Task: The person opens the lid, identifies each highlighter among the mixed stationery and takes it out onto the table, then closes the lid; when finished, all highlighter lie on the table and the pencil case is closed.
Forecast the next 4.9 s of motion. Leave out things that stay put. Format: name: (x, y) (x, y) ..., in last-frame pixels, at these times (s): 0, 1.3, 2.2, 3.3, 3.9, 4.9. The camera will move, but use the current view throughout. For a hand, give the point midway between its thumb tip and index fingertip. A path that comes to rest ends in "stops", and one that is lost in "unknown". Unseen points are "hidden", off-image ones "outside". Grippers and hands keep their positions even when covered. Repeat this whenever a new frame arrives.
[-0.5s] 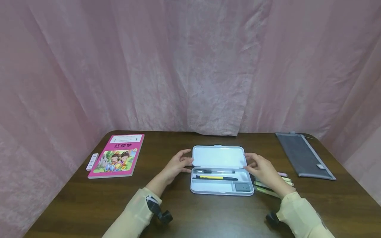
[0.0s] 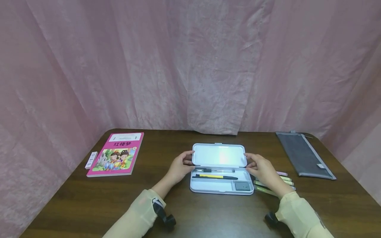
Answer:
left hand: (193, 158) (192, 161) (193, 162) (193, 164) (193, 168) (205, 174)
right hand: (243, 162) (245, 164) (242, 158) (238, 159) (238, 165) (233, 174)

